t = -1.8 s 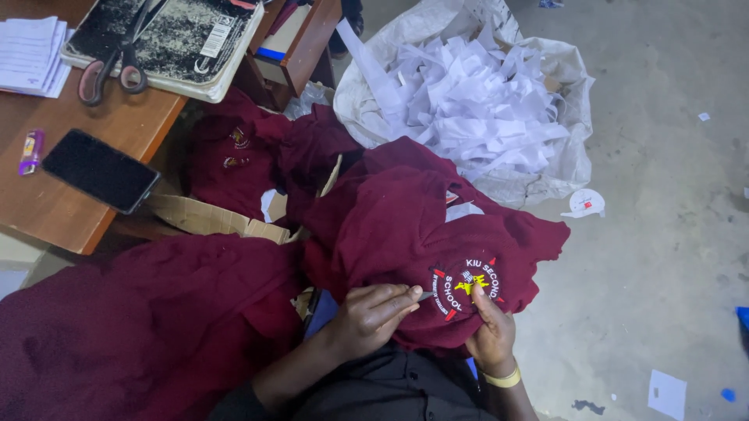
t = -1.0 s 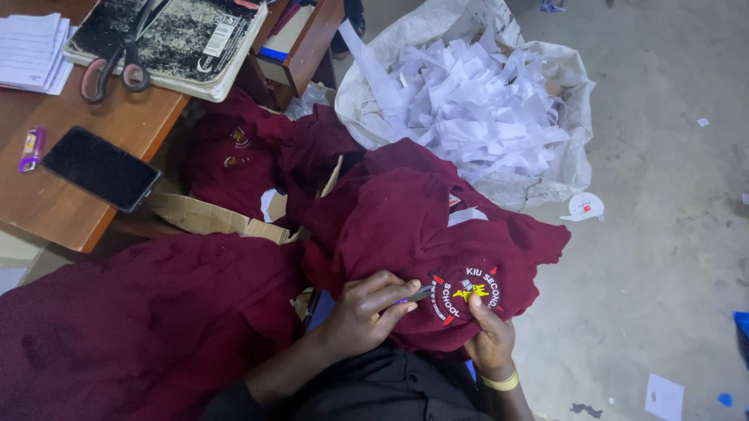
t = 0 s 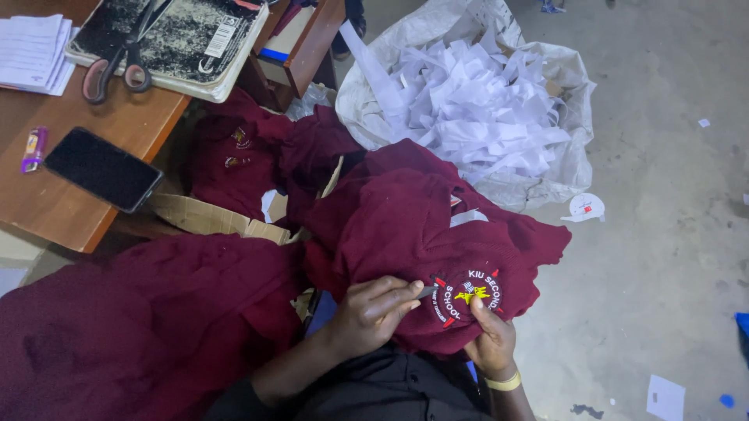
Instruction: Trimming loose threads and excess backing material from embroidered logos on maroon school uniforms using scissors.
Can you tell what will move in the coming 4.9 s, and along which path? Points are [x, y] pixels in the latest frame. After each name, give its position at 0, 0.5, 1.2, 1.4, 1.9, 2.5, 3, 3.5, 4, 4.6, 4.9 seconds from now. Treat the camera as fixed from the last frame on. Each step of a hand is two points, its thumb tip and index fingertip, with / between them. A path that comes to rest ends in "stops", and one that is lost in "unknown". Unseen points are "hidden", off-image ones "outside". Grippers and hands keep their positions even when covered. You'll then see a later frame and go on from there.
purple-handled thread snips: [419, 294] [424, 304] [429, 295] [428, 293] [419, 305] [424, 308] [424, 304] [462, 323] stops
left hand: [417, 298]/[422, 285] [428, 307]/[430, 289] [423, 301]/[433, 290] [422, 302]/[430, 287] [426, 308]/[426, 287] [429, 313]/[431, 295] [435, 309]/[435, 285] [468, 329]/[470, 306] [471, 322]/[472, 296] stops
right hand: [476, 295]/[474, 273] [462, 312]/[467, 294] [462, 312]/[467, 295] [465, 314]/[469, 299] [464, 313]/[470, 295] [466, 306]/[471, 286] [524, 300]/[488, 269] [523, 299]/[499, 271] [497, 303]/[498, 288] [513, 299]/[494, 302] [512, 301]/[495, 307]

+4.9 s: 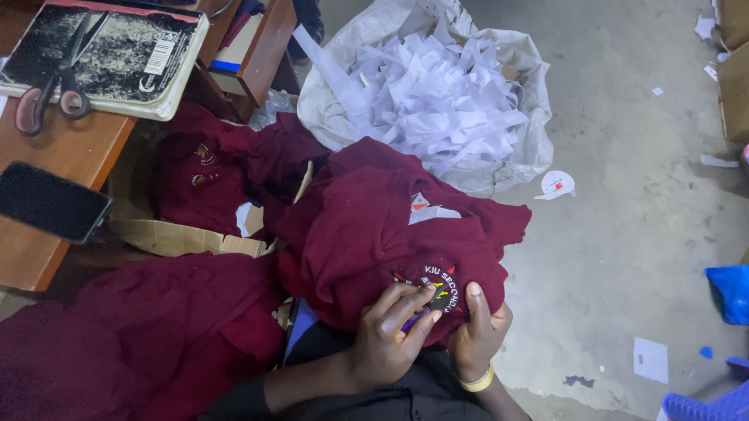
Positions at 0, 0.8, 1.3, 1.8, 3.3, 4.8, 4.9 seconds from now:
purple-handled thread snips: [421, 310] [425, 304] [429, 297] [374, 212] [197, 264] [369, 283] [366, 270]
maroon school sweater: [398, 248] [399, 248] [403, 251] [487, 250] stops
maroon school sweater: [277, 153] [277, 153] [277, 153] [277, 153] [293, 233] [362, 243] [361, 251]
left hand: [436, 311]/[433, 288] [435, 310]/[432, 291] [433, 302]/[432, 281] [368, 215]/[376, 210] [240, 312]/[251, 311] [385, 275]/[394, 262] [398, 272]/[394, 249]
right hand: [475, 284]/[460, 293] [469, 292]/[458, 285] [488, 283]/[485, 266] unknown

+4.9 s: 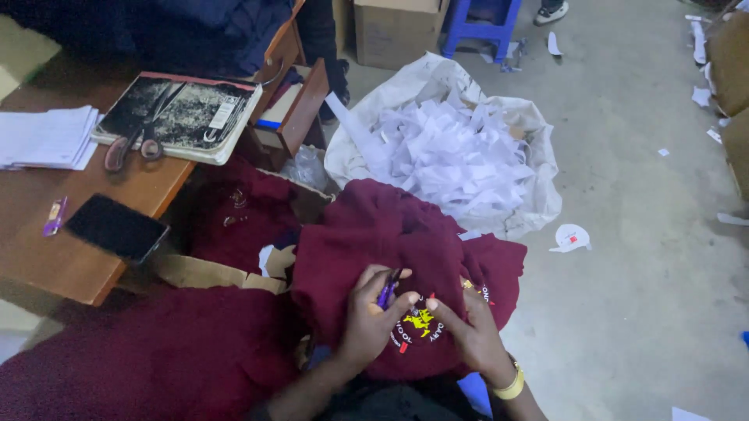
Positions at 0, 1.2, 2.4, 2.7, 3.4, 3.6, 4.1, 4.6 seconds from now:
purple-handled thread snips: [387, 289] [420, 292] [371, 356] [407, 344] [199, 256] [344, 316] [386, 309] [387, 319]
maroon school sweater: [384, 271] [385, 265] [387, 269] [384, 267] [394, 270] [394, 268] [398, 263] [390, 258]
left hand: [416, 292]/[413, 271] [440, 297]/[431, 266] [396, 380]/[371, 365] [429, 351]/[416, 368] [202, 266]/[198, 239] [365, 316]/[353, 276] [397, 315]/[396, 279] [392, 330]/[389, 287]
right hand: [428, 297]/[417, 289] [452, 299]/[437, 283] [456, 287]/[443, 297] [447, 290]/[455, 319] [469, 292]/[455, 280] [462, 295]/[451, 285] [488, 265]/[470, 247] [458, 287]/[450, 284]

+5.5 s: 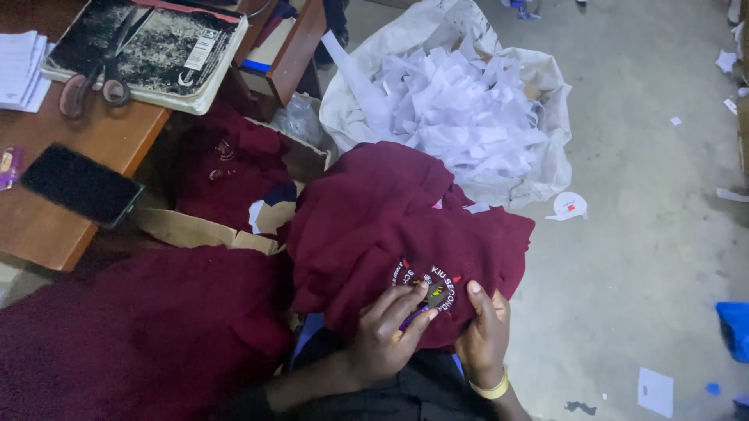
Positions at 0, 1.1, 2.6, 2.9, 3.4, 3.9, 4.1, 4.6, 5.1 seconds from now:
purple-handled thread snips: [421, 306] [422, 307] [431, 303] [432, 303] [427, 298] [428, 318] [416, 308] [399, 300] [418, 308]
left hand: [434, 309]/[425, 286] [432, 310]/[426, 291] [435, 311]/[432, 290] [435, 310]/[430, 291] [431, 303]/[426, 286] [426, 325]/[429, 302] [419, 316]/[418, 299] [408, 307]/[406, 285] [414, 317]/[417, 300]
right hand: [473, 280]/[461, 266] [476, 282]/[467, 275] [477, 285]/[468, 283] [478, 284]/[468, 278] [479, 290]/[461, 278] [474, 277]/[454, 260] [480, 275]/[463, 253] [484, 275]/[459, 258] [458, 310]/[456, 291]

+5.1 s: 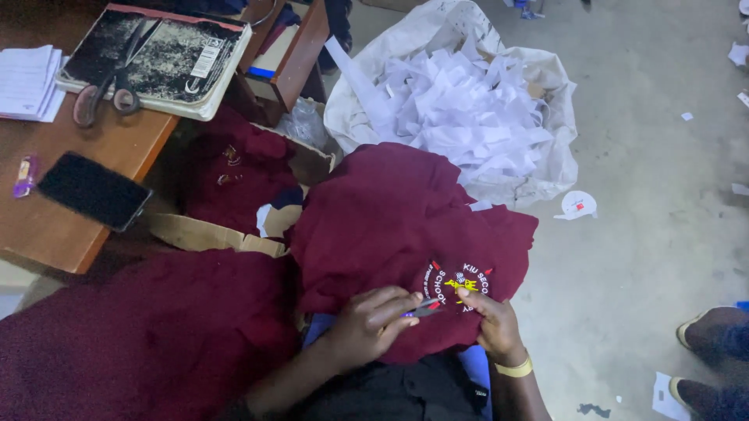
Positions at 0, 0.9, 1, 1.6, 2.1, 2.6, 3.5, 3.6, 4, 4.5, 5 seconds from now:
purple-handled thread snips: [420, 310] [410, 300] [411, 302] [411, 301] [412, 300] [416, 296] [414, 295] [414, 295] [415, 291] [416, 291] [409, 291]
left hand: [416, 319]/[419, 301] [411, 310]/[413, 291] [410, 310]/[413, 292] [409, 308]/[413, 291] [409, 307]/[415, 289] [409, 303]/[415, 291] [410, 301]/[411, 289] [410, 302]/[411, 289] [410, 299]/[412, 286] stops
right hand: [462, 312]/[460, 293] [471, 303]/[469, 289] [471, 304]/[469, 291] [473, 307]/[470, 293] [461, 321]/[467, 294] [470, 294]/[464, 284] [469, 293]/[463, 273] [469, 293]/[463, 274] [471, 302]/[467, 287] [469, 291]/[463, 275] [472, 289]/[461, 271]

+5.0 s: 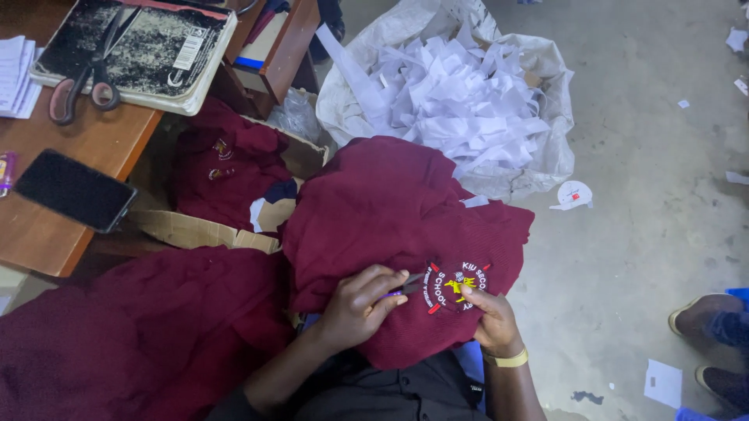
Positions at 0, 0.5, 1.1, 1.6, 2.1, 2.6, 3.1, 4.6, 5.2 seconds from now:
purple-handled thread snips: [403, 288] [430, 287] [439, 308] [439, 309] [434, 312] [435, 311] [436, 319] stops
left hand: [403, 295]/[406, 280] [445, 305]/[448, 284] [435, 317]/[440, 300] [435, 316]/[439, 299] [431, 321]/[437, 303] [429, 319]/[433, 303] [433, 329]/[437, 311] stops
right hand: [467, 283]/[456, 265] [483, 296]/[491, 267] [474, 277]/[467, 264] [477, 274]/[466, 261] [480, 273]/[462, 259] stops

